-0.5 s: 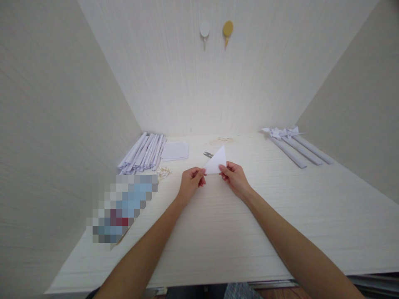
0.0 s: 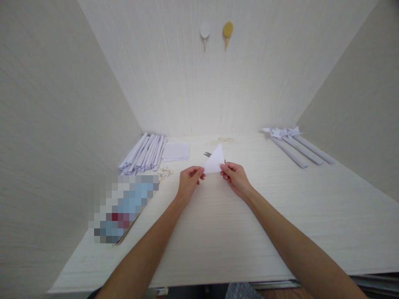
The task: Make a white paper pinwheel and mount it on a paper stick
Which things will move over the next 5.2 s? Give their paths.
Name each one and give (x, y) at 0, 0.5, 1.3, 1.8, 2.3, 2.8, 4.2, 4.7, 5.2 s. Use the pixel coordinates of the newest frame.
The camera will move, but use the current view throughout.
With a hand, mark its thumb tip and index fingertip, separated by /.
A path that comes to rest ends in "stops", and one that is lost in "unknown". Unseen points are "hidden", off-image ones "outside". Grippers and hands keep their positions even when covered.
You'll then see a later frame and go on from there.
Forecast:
folded white paper square: (216, 162) (217, 168) (215, 175) (215, 172) (216, 177) (216, 178) (208, 173) (212, 169) (206, 174)
left hand: (205, 168)/(205, 171) (216, 179)/(212, 166) (206, 167)/(201, 182) (212, 171)/(209, 183) (220, 184)/(206, 163) (210, 184)/(203, 177) (207, 170)/(206, 172) (204, 167)/(201, 166) (198, 165)/(195, 167)
right hand: (220, 165)/(223, 172) (215, 171)/(222, 177) (213, 172)/(214, 175) (213, 172)/(218, 180) (209, 177)/(207, 179) (212, 178)/(212, 166) (206, 173)/(206, 172) (213, 167)/(210, 166) (214, 176)/(209, 176)

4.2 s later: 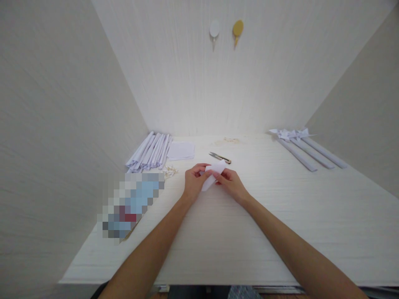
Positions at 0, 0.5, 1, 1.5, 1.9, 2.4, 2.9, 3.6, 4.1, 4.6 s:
folded white paper square: (213, 174) (218, 170) (212, 174) (208, 175) (204, 174) (205, 176) (209, 177) (210, 179) (212, 180) (216, 177)
left hand: (213, 171)/(211, 172) (209, 168)/(206, 166) (204, 165)/(200, 167) (200, 165)/(192, 160) (195, 163)/(186, 161) (198, 164)/(191, 161) (208, 171)/(201, 166) (209, 171)/(203, 167) (212, 172)/(210, 173) (218, 179)/(216, 174)
right hand: (212, 174)/(212, 173) (219, 168)/(215, 166) (219, 177)/(215, 176) (213, 185)/(210, 185) (212, 186)/(217, 188) (218, 179)/(212, 172) (214, 186)/(211, 184) (213, 185)/(213, 188) (216, 177)/(218, 181) (218, 173)/(220, 179)

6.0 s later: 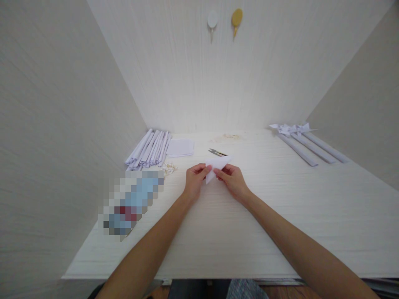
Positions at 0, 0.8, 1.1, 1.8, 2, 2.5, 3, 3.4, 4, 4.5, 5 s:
folded white paper square: (215, 168) (219, 173) (220, 173) (220, 173) (221, 173) (221, 173) (221, 173) (221, 173) (224, 175) (222, 175) (221, 183)
left hand: (213, 167)/(211, 171) (219, 175)/(216, 177) (219, 175)/(215, 178) (219, 176)/(216, 178) (219, 176)/(215, 178) (219, 176)/(215, 179) (219, 176)/(215, 179) (220, 176)/(214, 179) (222, 178)/(216, 181) (221, 177)/(216, 181) (216, 170)/(217, 171)
right hand: (213, 170)/(214, 171) (228, 160)/(226, 159) (229, 160)/(227, 161) (232, 158)/(230, 160) (232, 158)/(230, 160) (231, 158)/(231, 162) (231, 157)/(229, 161) (232, 158)/(230, 162) (234, 157)/(228, 160) (231, 157)/(228, 165) (222, 164)/(225, 174)

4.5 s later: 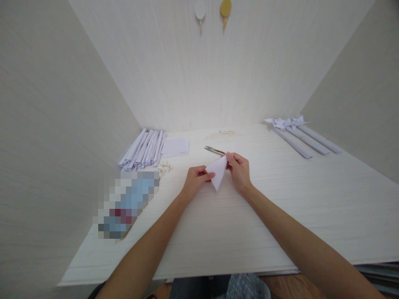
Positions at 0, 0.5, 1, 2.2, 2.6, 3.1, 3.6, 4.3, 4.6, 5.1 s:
folded white paper square: (218, 172) (216, 180) (212, 192) (209, 170) (206, 168) (209, 171) (216, 181) (207, 161) (209, 163) (213, 163)
left hand: (216, 174)/(211, 178) (211, 167)/(213, 168) (210, 168)/(209, 170) (200, 160)/(202, 162) (197, 157)/(201, 159) (200, 158)/(206, 161) (207, 166)/(214, 169) (191, 155)/(197, 155) (195, 155)/(201, 156) (198, 157)/(203, 158)
right hand: (225, 154)/(223, 162) (217, 161)/(220, 171) (206, 172)/(211, 182) (217, 175)/(204, 157) (212, 164)/(211, 161) (215, 163)/(213, 159) (220, 156)/(206, 164) (228, 151)/(222, 152) (222, 157)/(221, 153) (227, 154)/(228, 150)

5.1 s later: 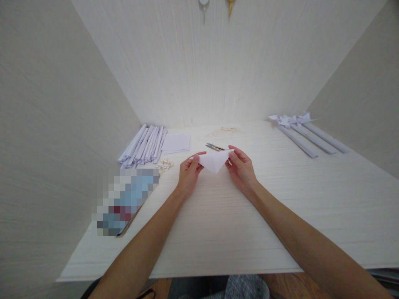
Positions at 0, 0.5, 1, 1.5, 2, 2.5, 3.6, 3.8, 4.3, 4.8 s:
right hand: (229, 152)/(230, 148) (230, 152)/(231, 150) (230, 152)/(232, 151) (230, 151)/(233, 152) (230, 152)/(232, 151) (230, 152)/(233, 151) (229, 150)/(223, 149) (229, 150)/(223, 149) (231, 148)/(223, 150) (231, 148)/(223, 153)

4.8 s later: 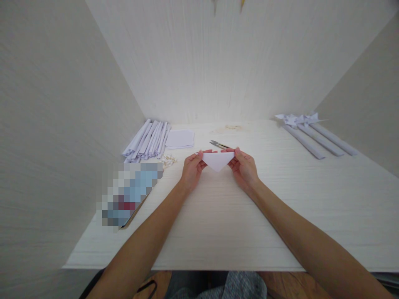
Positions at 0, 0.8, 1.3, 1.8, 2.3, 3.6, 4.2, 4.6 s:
folded white paper square: (218, 160) (215, 168) (221, 164) (218, 162) (217, 161) (217, 161) (222, 163) (213, 158)
left hand: (205, 149)/(211, 152) (207, 151)/(210, 159) (209, 152)/(213, 159) (204, 151)/(209, 156) (202, 149)/(209, 154) (204, 150)/(207, 152) (218, 159)/(212, 167) (206, 154)/(202, 160)
right hand: (237, 146)/(227, 151) (230, 148)/(227, 158) (234, 146)/(231, 155) (233, 147)/(231, 154) (231, 149)/(227, 152) (225, 155)/(228, 158) (227, 152)/(230, 157) (249, 144)/(247, 151)

